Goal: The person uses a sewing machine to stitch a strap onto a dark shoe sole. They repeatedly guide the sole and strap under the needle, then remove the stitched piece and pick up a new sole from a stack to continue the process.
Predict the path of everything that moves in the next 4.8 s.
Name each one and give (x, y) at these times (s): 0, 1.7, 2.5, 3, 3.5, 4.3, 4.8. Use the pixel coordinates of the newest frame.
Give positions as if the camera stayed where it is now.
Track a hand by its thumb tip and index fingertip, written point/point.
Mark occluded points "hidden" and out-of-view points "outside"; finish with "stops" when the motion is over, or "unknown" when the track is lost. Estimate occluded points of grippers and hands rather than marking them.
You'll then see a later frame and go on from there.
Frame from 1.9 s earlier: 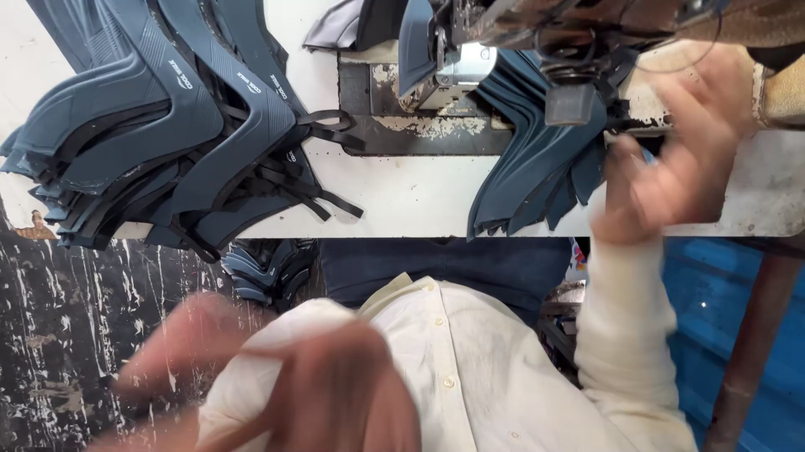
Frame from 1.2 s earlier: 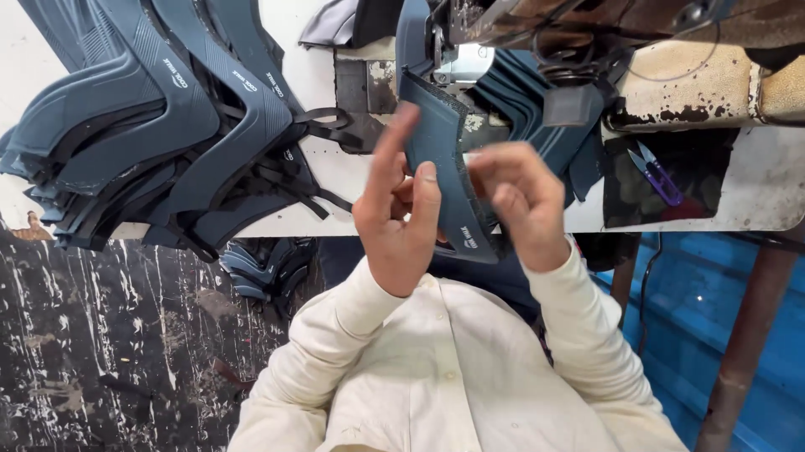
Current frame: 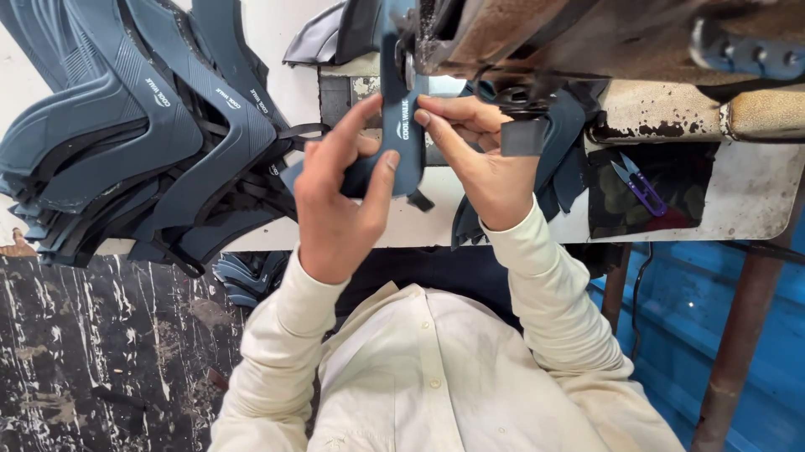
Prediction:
blue-grey curved shoe piece: (400, 148) (387, 45) (373, 46) (365, 51) (395, 79) (380, 54) (380, 54)
left hand: (387, 158)/(367, 94) (402, 72)/(404, 40) (413, 87)/(409, 77) (401, 127)/(387, 75) (391, 152)/(357, 89) (415, 180)/(382, 123) (407, 131)/(389, 82)
right hand: (430, 121)/(426, 101) (768, 217)/(797, 208) (544, 165)/(543, 141) (425, 127)/(421, 106) (502, 96)/(502, 82) (430, 211)/(460, 169) (437, 125)/(432, 101)

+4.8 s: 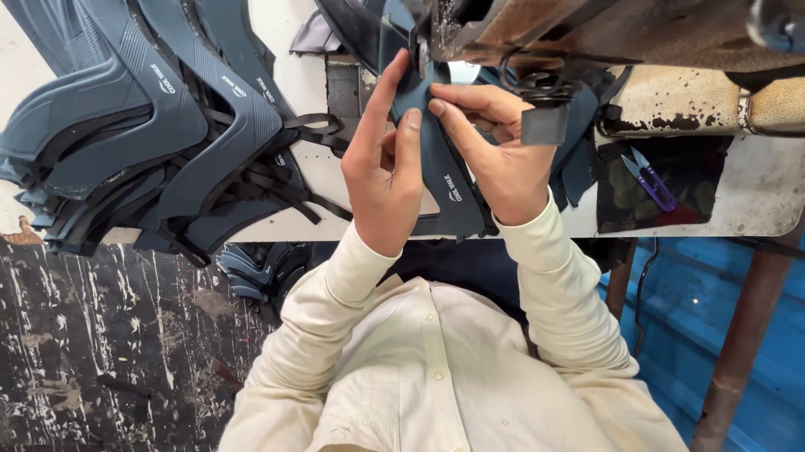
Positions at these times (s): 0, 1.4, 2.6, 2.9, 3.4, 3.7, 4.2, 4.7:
blue-grey curved shoe piece: (445, 182) (419, 23) (403, 51) (407, 40) (386, 68) (390, 57) (402, 77) (403, 35)
blue-grey curved shoe piece: hidden hidden hidden hidden hidden hidden (538, 153) (563, 119)
left hand: (415, 117)/(396, 66) (417, 31)/outside (399, 68)/(402, 30) (425, 71)/(432, 46) (418, 112)/(407, 72) (411, 127)/(389, 82) (399, 150)/(363, 82) (415, 77)/(409, 10)
right hand: (445, 111)/(440, 87) (463, 106)/(466, 89) (794, 201)/(804, 187) (670, 199)/(712, 161) (438, 115)/(443, 85) (433, 109)/(430, 84) (530, 93)/(547, 89) (556, 108)/(575, 80)

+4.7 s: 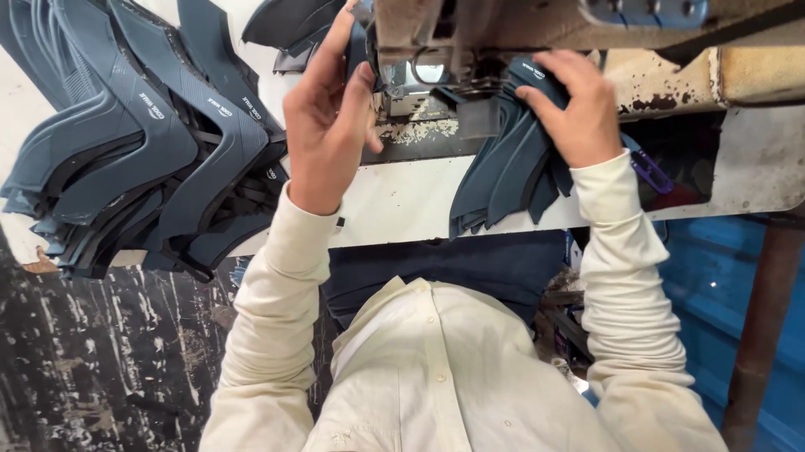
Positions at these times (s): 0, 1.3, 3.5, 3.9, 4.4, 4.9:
blue-grey curved shoe piece: (352, 44) (316, 52) hidden hidden hidden hidden
blue-grey curved shoe piece: (538, 107) (415, 192) (356, 56) (365, 55) (364, 50) (349, 88)
left hand: (375, 82)/(360, 20) (377, 151)/(350, 105) (375, 69)/(375, 55) (380, 83)/(376, 44) (390, 81)/(394, 46) (383, 124)/(373, 82)
right hand: (529, 97)/(544, 67) (405, 132)/(400, 108) outside/(804, 203) (803, 187)/outside (641, 198)/(710, 169) (409, 129)/(408, 104)

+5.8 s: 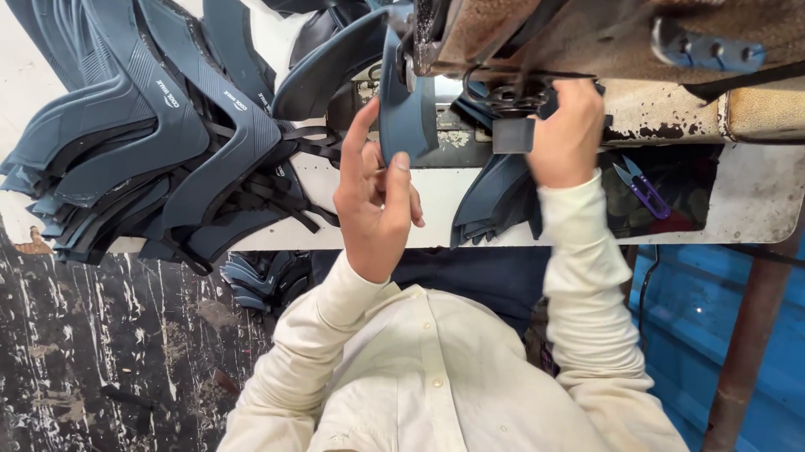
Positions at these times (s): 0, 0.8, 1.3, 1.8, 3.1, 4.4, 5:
blue-grey curved shoe piece: (396, 75) (337, 83) (337, 83) (337, 83) hidden hidden hidden
blue-grey curved shoe piece: hidden (420, 191) (428, 193) (397, 162) (395, 48) (378, 53) (361, 77)
left hand: (399, 163)/(370, 104) (401, 177)/(357, 116) (406, 131)/(383, 70) (394, 178)/(369, 116) (404, 80)/(407, 61) (405, 88)/(400, 76) (402, 125)/(378, 72)
right hand: (522, 97)/(533, 81) (434, 216)/(449, 206) (433, 123)/(427, 103) (429, 126)/(425, 106) (682, 160)/(680, 147) (500, 180)/(504, 149) (423, 127)/(419, 106)

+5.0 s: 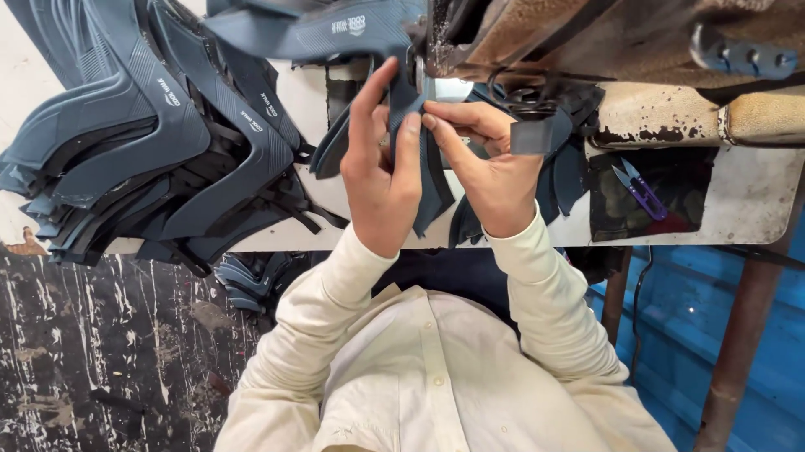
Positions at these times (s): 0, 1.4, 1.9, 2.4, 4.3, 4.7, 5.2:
blue-grey curved shoe piece: (392, 69) (383, 94) (383, 94) (383, 94) hidden hidden hidden
blue-grey curved shoe piece: hidden (440, 207) (441, 193) (425, 158) (398, 47) (408, 56) (412, 53)
left hand: (415, 122)/(393, 68) (415, 195)/(415, 153) (423, 167)/(400, 112) (423, 178)/(384, 109) (408, 66)/(412, 36) (415, 79)/(418, 43) (421, 83)/(422, 61)
right hand: (436, 123)/(433, 103) (459, 190)/(478, 164) (441, 130)/(444, 105) (443, 122)/(437, 102) unknown

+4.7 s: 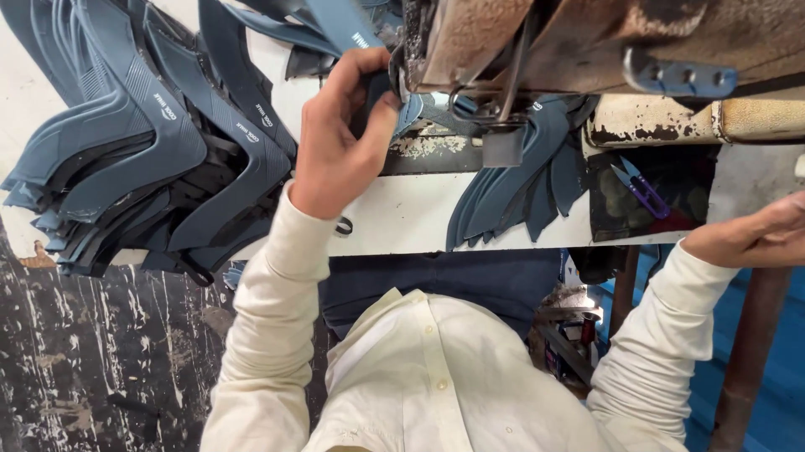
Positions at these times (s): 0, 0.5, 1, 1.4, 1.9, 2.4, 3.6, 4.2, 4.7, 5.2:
blue-grey curved shoe piece: (375, 73) (381, 70) (358, 101) (369, 104) (377, 92) (363, 76) (375, 101) (360, 131) stops
blue-grey curved shoe piece: (543, 136) (543, 136) (543, 136) (543, 136) (543, 136) (543, 136) (543, 136) (543, 136) (539, 154) (550, 167)
left hand: (387, 94)/(386, 60) (395, 97)/(394, 76) (390, 126)/(383, 91) (393, 176)/(360, 128) (379, 151)/(355, 96) (366, 119)/(353, 81) (377, 147)/(353, 93) (407, 234)/(382, 205) stops
right hand: (795, 199)/(776, 212) (681, 219)/(748, 196) (416, 142)/(416, 117) (411, 132)/(407, 112) (413, 135)/(410, 119) (512, 62)/(517, 55) (487, 149)/(519, 100) (503, 164)/(518, 111) (524, 161)/(545, 132) (523, 177)/(550, 157)

